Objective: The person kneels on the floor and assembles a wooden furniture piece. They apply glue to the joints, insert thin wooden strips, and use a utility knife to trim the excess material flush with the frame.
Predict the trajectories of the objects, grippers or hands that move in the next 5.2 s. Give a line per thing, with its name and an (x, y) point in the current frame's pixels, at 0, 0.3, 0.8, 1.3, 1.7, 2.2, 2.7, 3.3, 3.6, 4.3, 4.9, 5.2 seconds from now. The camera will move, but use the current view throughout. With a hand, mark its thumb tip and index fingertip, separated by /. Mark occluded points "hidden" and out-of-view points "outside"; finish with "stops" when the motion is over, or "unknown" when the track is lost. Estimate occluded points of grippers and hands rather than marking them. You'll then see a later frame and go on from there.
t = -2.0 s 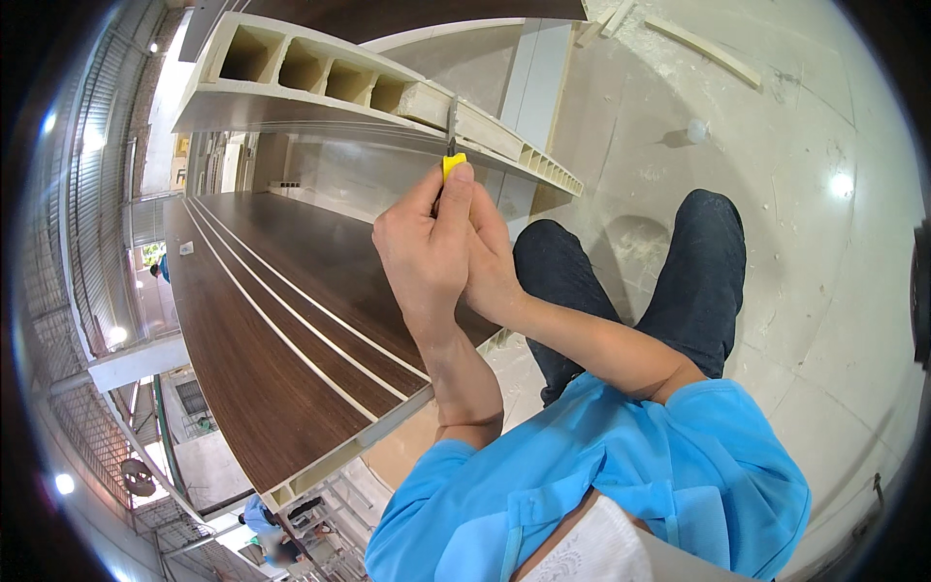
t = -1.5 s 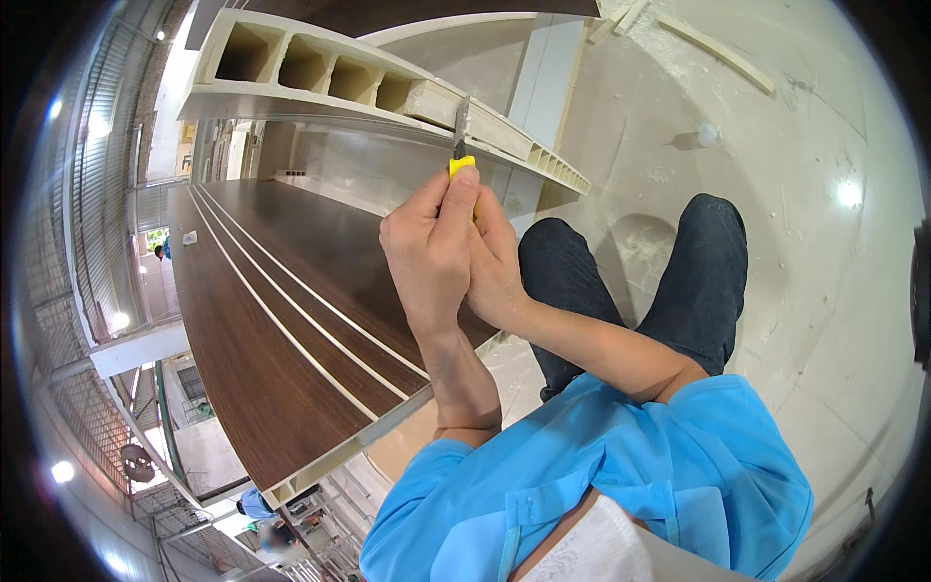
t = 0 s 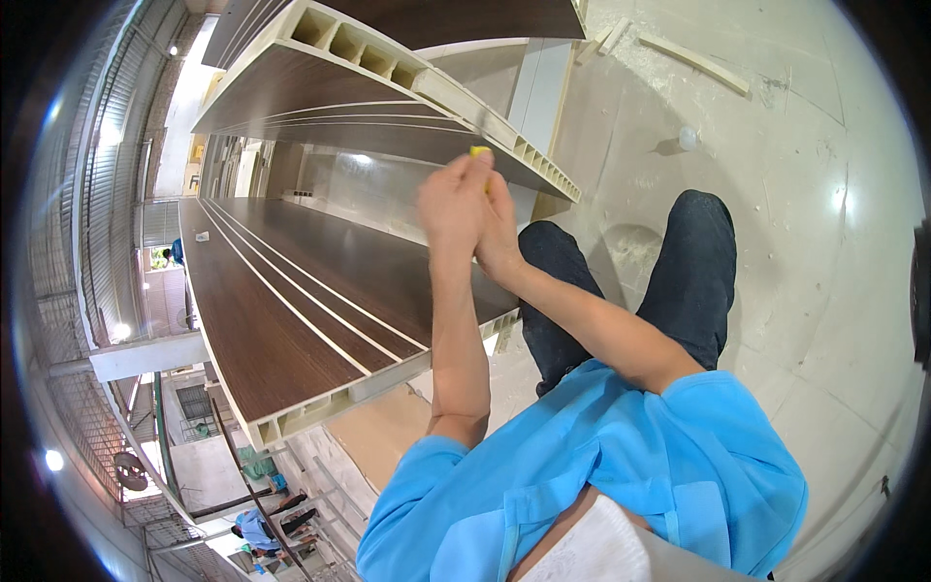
yellow and black utility knife: (480, 154) (522, 150) (490, 164) (486, 166) (475, 163) (477, 169) (511, 164) (499, 169) (479, 164) (485, 159) (488, 163) (485, 154)
left hand: (479, 155)/(484, 172) (526, 157)/(519, 175) (493, 160)/(489, 182) (491, 165)/(490, 183) (482, 162)/(482, 165) (477, 170)/(480, 180) (511, 164)/(512, 175) (506, 173)/(504, 183) (482, 162)/(485, 168) (488, 161)/(493, 172) (499, 172)/(497, 174) (490, 158)/(490, 176)
right hand: (474, 191)/(466, 185) (510, 181)/(501, 173) (480, 186)/(471, 187) (482, 195)/(472, 189) (473, 195)/(463, 180) (467, 205)/(461, 194) (504, 193)/(493, 182) (492, 194)/(481, 183) (476, 193)/(465, 185) (480, 185)/(475, 172) (483, 187)/(475, 188) (478, 175)/(473, 181)

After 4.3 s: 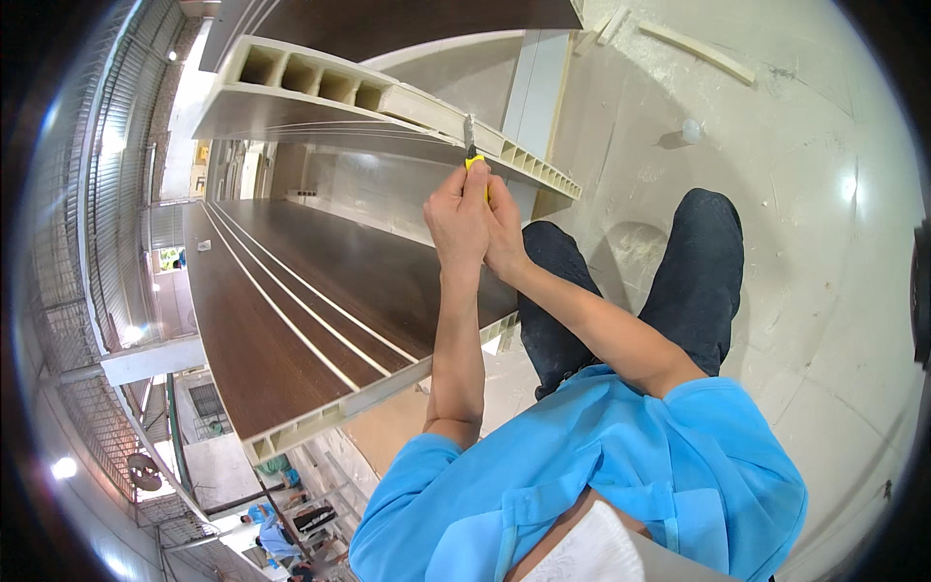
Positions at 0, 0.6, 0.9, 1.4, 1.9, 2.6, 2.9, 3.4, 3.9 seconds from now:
yellow and black utility knife: (474, 163) (476, 168) (473, 158) (476, 158) (509, 193) (462, 193) (471, 194) (503, 186) (471, 181)
left hand: (475, 166)/(483, 176) (486, 178)/(487, 179) (478, 163)/(479, 181) (479, 160)/(483, 176) (464, 180)/(463, 165) (463, 168)/(476, 173) (465, 169)/(478, 175) (511, 185)/(520, 188) (477, 174)/(487, 177)
right hand: (470, 191)/(465, 176) (472, 194)/(465, 193) (466, 181)/(462, 187) (466, 184)/(472, 181) (519, 178)/(498, 185) (458, 195)/(453, 193) (461, 196)/(457, 196) (503, 207)/(498, 195) (469, 204)/(465, 194)

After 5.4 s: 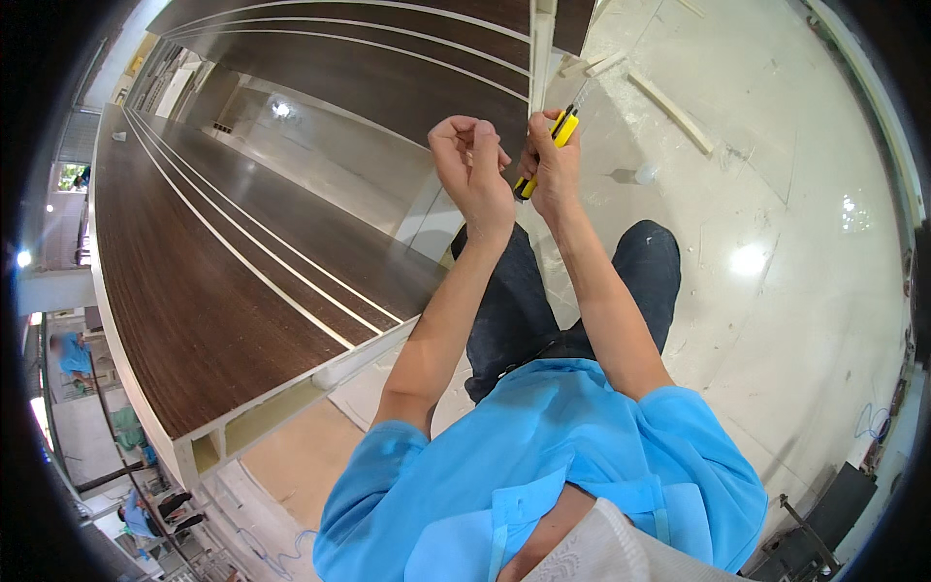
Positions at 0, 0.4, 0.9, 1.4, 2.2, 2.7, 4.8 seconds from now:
yellow and black utility knife: (557, 137) (565, 131) (610, 115) (646, 96) (548, 80) (570, 78) (540, 85)
left hand: (484, 123)/(475, 123) (504, 175)/(495, 170) (527, 220)/(524, 214) (560, 201)/(556, 194) (561, 71)/(555, 66) (579, 70)/(578, 62) (545, 77)/(574, 82)
right hand: (535, 112)/(546, 118) (547, 110)/(551, 118) (611, 83)/(600, 90) (633, 101)/(634, 103) (557, 87)/(552, 76) (586, 81)/(563, 69) (557, 82)/(557, 74)

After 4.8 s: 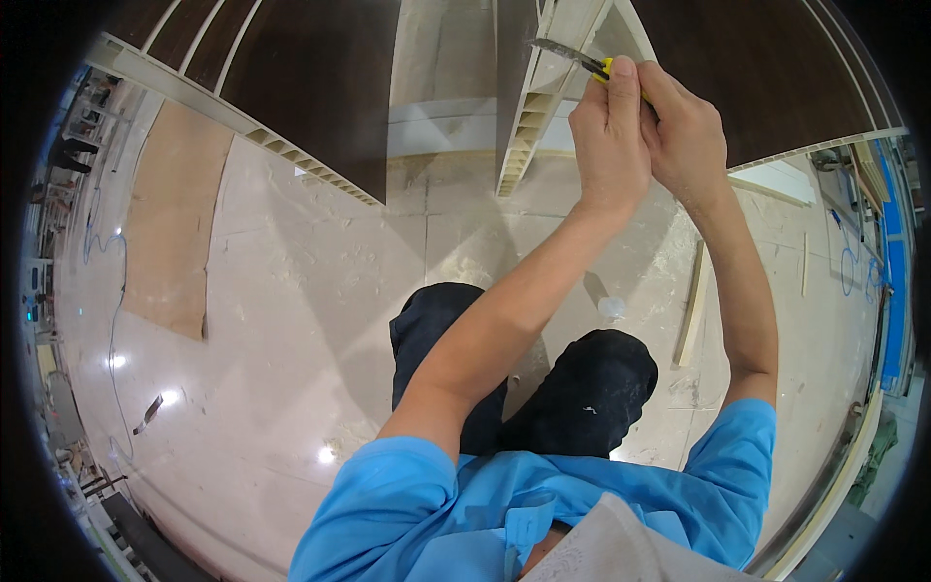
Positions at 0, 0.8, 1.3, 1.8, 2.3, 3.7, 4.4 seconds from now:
yellow and black utility knife: (605, 70) (596, 72) (575, 134) (592, 72) (577, 115) (595, 83) outside
left hand: (614, 58)/(642, 110) (603, 63)/(628, 112) (589, 103)/(615, 130) (603, 67)/(628, 98) (587, 89)/(621, 113) (602, 76)/(625, 105) (685, 4)/(694, 53)
right hand: (627, 91)/(636, 86) (611, 97)/(624, 93) (602, 135)/(609, 127) (607, 95)/(614, 83) (604, 118)/(609, 107) (607, 100)/(617, 95) (678, 38)/(683, 29)

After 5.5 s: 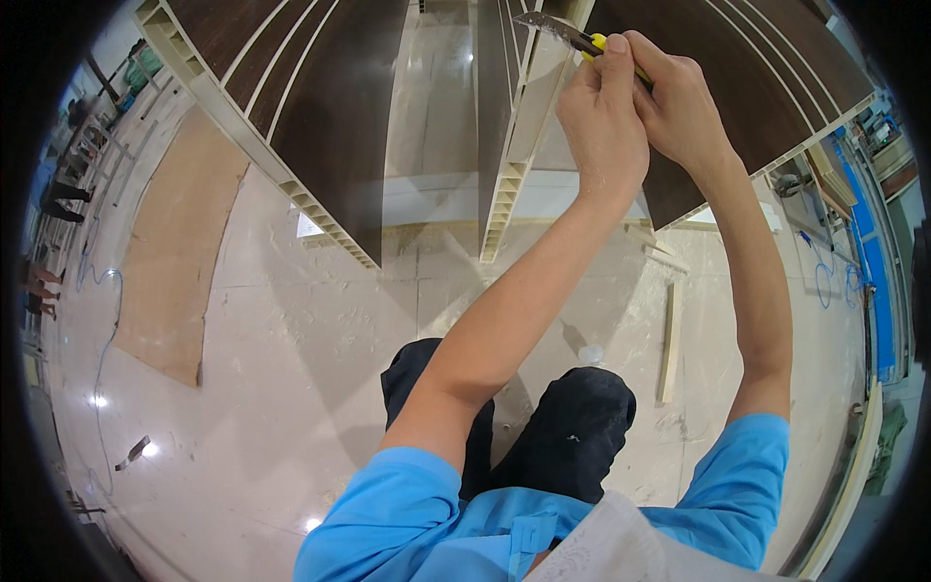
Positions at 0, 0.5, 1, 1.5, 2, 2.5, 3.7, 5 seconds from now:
yellow and black utility knife: (595, 47) (591, 54) (611, 63) (602, 53) (604, 97) (594, 61) (634, 406) (717, 313)
small translucent glue bottle: (591, 355) (591, 355) (591, 355) (591, 355) (591, 355) (591, 355) (591, 355) (639, 280)
left hand: (613, 40)/(634, 97) (605, 56)/(626, 100) (629, 74)/(640, 110) (618, 48)/(640, 95) (614, 95)/(637, 133) (610, 62)/(633, 106) (575, 317)/(582, 294) (637, 296)/(635, 276)
right hand: (612, 67)/(621, 63) (604, 80)/(609, 76) (623, 89)/(625, 85) (616, 69)/(627, 68) (615, 115)/(625, 110) (606, 82)/(619, 80) (623, 407)/(621, 407) (712, 318)/(703, 319)

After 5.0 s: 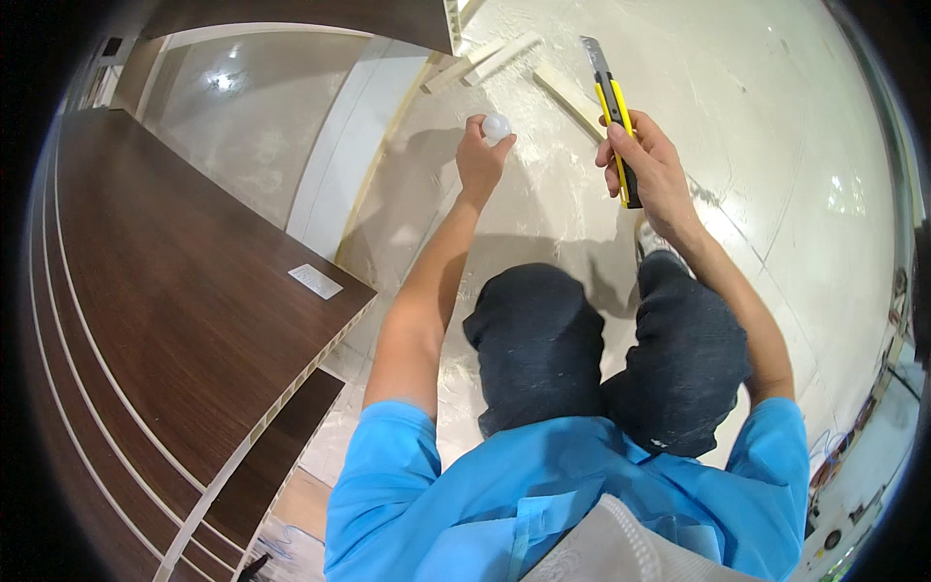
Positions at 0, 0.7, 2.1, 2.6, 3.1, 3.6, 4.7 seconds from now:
yellow and black utility knife: (614, 119) (623, 97) (636, 87) stops
small translucent glue bottle: (495, 129) (530, 133) stops
left hand: (515, 139)/(489, 121) (506, 144)/(486, 120) outside (453, 391)/(452, 408) (408, 289)/(387, 298) (417, 117)/(393, 119) (439, 180)/(434, 175)
right hand: (614, 126)/(605, 128) (619, 112)/(620, 110) (614, 140)/(618, 122) (606, 123)/(605, 113) (584, 124)/(582, 122) (570, 105)/(564, 96) (446, 126)/(443, 123)

